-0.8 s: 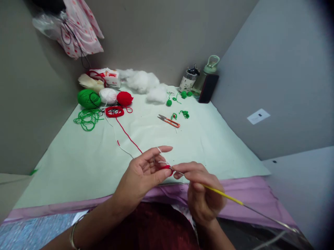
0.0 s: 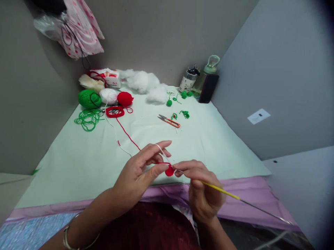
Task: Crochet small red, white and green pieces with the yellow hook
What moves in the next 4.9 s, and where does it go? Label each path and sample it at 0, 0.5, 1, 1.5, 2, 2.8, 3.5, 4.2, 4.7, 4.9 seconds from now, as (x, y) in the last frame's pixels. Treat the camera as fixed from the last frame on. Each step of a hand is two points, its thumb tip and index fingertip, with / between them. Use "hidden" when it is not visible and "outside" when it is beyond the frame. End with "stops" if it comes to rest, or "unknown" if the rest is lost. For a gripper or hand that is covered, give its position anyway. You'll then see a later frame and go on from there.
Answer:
yellow crochet hook: (218, 189) (218, 191) (214, 194) (211, 206) (197, 203) (181, 195) (199, 161) (210, 170) (192, 208) (188, 202)
small red and white crochet piece: (170, 171) (169, 172) (166, 170) (167, 170) (169, 172) (166, 164) (169, 169) (167, 169) (165, 165) (167, 166)
white yarn strand: (160, 148) (164, 156) (157, 154) (158, 152) (163, 156) (163, 151) (160, 151) (160, 152) (157, 150) (164, 155)
left hand: (170, 164)/(172, 144) (167, 165)/(182, 154) (162, 162)/(171, 153) (169, 166)/(169, 153) (172, 168)/(174, 153) (170, 161)/(170, 146) (172, 167)/(171, 148) (168, 165)/(171, 152) (172, 166)/(169, 148) (171, 164)/(172, 150)
right hand: (193, 180)/(185, 176) (191, 182)/(181, 178) (188, 183)/(176, 178) (182, 185)/(172, 177) (176, 180)/(170, 173) (171, 171)/(166, 164) (187, 159)/(180, 160) (194, 168)/(184, 168) (170, 182)/(168, 171) (171, 177)/(167, 169)

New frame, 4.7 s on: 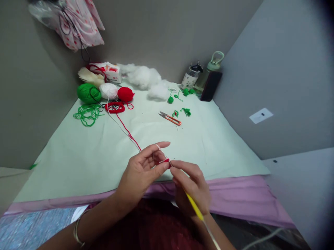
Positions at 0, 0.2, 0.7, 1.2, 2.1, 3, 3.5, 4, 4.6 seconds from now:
yellow crochet hook: (194, 206) (190, 200) (204, 181) (209, 162) (214, 168) (215, 176) (207, 205) (199, 208) (192, 208)
small red and white crochet piece: (167, 162) (168, 163) (172, 166) (163, 160) (166, 167) (171, 179) (166, 167) (164, 163) (166, 163)
white yarn strand: (159, 147) (165, 152) (161, 147) (160, 146) (159, 149) (166, 151) (159, 152) (155, 148) (157, 145)
left hand: (174, 163)/(171, 145) (173, 161)/(174, 147) (175, 162)/(173, 145) (169, 156)/(172, 145) (169, 163)/(170, 149) (169, 158)/(180, 151) (166, 160)/(175, 152) (161, 154)/(169, 149) (170, 162)/(169, 144)
right hand: (171, 179)/(170, 168) (172, 174)/(169, 166) (178, 166)/(172, 162) (193, 159)/(187, 158) (193, 165)/(185, 165) (194, 176)/(184, 176) (177, 181)/(169, 172) (173, 177)/(167, 168) (170, 175)/(168, 168)

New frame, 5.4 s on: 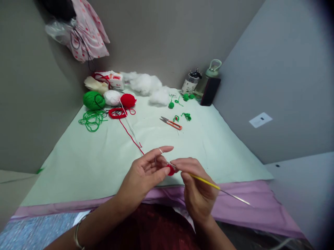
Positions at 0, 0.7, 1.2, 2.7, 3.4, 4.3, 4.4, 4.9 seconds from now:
yellow crochet hook: (205, 181) (200, 169) (198, 160) (114, 180) (159, 135) (161, 160) (158, 167) (156, 177)
small red and white crochet piece: (171, 169) (172, 171) (165, 171) (108, 152) (140, 136) (142, 150) (142, 151) (144, 159)
orange thread snips: (171, 123) (171, 123) (171, 123) (167, 121) (159, 124) (158, 143) (156, 151) (158, 153)
white yarn strand: (161, 151) (163, 155) (163, 154) (110, 138) (133, 126) (134, 139) (132, 143) (133, 151)
red yarn strand: (131, 138) (132, 138) (132, 139) (120, 128) (122, 124) (124, 128) (125, 130) (127, 132)
left hand: (175, 169)/(174, 148) (175, 169)/(174, 153) (172, 170)/(177, 151) (103, 142)/(110, 153) (145, 125)/(141, 129) (146, 145)/(139, 151) (144, 148)/(140, 152) (146, 158)/(142, 161)
right hand: (180, 169)/(174, 166) (182, 164)/(178, 164) (190, 160)/(183, 161) (170, 125)/(169, 125) (149, 135)/(151, 137) (140, 148)/(144, 151) (143, 151)/(143, 153) (147, 157)/(146, 161)

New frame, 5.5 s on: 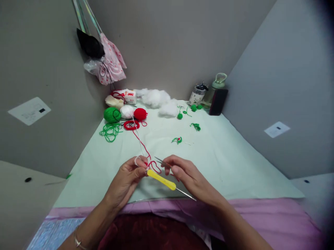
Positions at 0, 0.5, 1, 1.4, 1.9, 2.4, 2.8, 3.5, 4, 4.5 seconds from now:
yellow crochet hook: (163, 181) (161, 184) (162, 183) (147, 167) (147, 164) (152, 164) (194, 178) (243, 164) (246, 167) (217, 183)
small red and white crochet piece: (147, 167) (146, 169) (146, 169) (133, 160) (135, 157) (138, 157) (165, 164) (250, 174) (238, 174) (189, 183)
orange thread snips: (166, 164) (160, 172) (156, 170) (179, 150) (183, 151) stops
white yarn strand: (137, 160) (137, 162) (136, 161) (125, 156) (126, 154) (130, 153) (155, 154) (205, 158) (166, 162) (164, 160)
left hand: (149, 167)/(143, 169) (148, 168)/(142, 171) (148, 166)/(142, 171) (134, 156)/(130, 157) (131, 158)/(130, 154) (137, 156)/(135, 153) (169, 160)/(165, 158) (131, 145)/(132, 136) (151, 166)/(153, 150) (150, 146)/(170, 177)
right hand: (165, 166)/(163, 171) (157, 172)/(153, 179) (153, 168)/(150, 178) (180, 151)/(178, 153) (173, 165)/(171, 165) (197, 138)/(192, 126) (175, 171)/(164, 162) (240, 168)/(245, 166) (231, 167)/(237, 168) (188, 175)/(193, 178)

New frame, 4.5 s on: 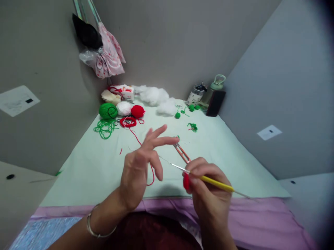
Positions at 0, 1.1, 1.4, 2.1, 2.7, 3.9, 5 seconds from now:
yellow crochet hook: (216, 183) (203, 174) (204, 166) (209, 183) (216, 166) (214, 182) (190, 207)
small red and white crochet piece: (187, 182) (178, 168) (176, 167) (179, 170) (176, 174) (173, 170) (175, 170)
white yarn strand: (163, 158) (169, 152) (167, 151) (168, 155) (167, 154) (169, 157) (163, 152)
left hand: (150, 143)/(169, 176) (182, 162)/(181, 149) (179, 164)/(178, 150) (180, 165)/(178, 152) (179, 166)/(179, 153) (180, 164)/(180, 155) (179, 167)/(174, 148)
right hand: (187, 174)/(192, 177) (180, 166)/(180, 165) (186, 163)/(181, 160) (187, 169)/(182, 166) (201, 165)/(192, 167) (189, 171)/(183, 167) (179, 180)/(171, 172)

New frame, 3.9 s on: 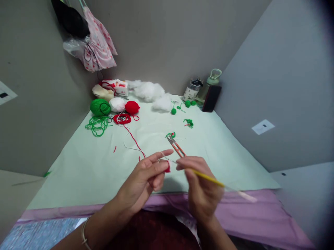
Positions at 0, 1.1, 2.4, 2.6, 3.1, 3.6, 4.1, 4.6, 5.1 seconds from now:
yellow crochet hook: (209, 178) (184, 204) (203, 167) (201, 169) (199, 158) (179, 201) (197, 186) (198, 169) (196, 157)
white yarn strand: (163, 154) (157, 149) (159, 151) (158, 152) (159, 152) (156, 150) (159, 152) (159, 152) (162, 152)
left hand: (174, 161)/(174, 152) (173, 164)/(168, 144) (173, 163)/(170, 149) (175, 166)/(170, 148) (172, 165)/(171, 152) (171, 164)/(168, 148) (174, 165)/(171, 151) (174, 166)/(172, 150) (171, 166)/(174, 150)
right hand: (184, 168)/(177, 164) (173, 177)/(165, 170) (183, 163)/(179, 161) (182, 164)/(176, 163) (191, 156)/(183, 161) (171, 178)/(162, 171) (175, 170)/(168, 164) (179, 164)/(173, 163) (189, 156)/(181, 160)

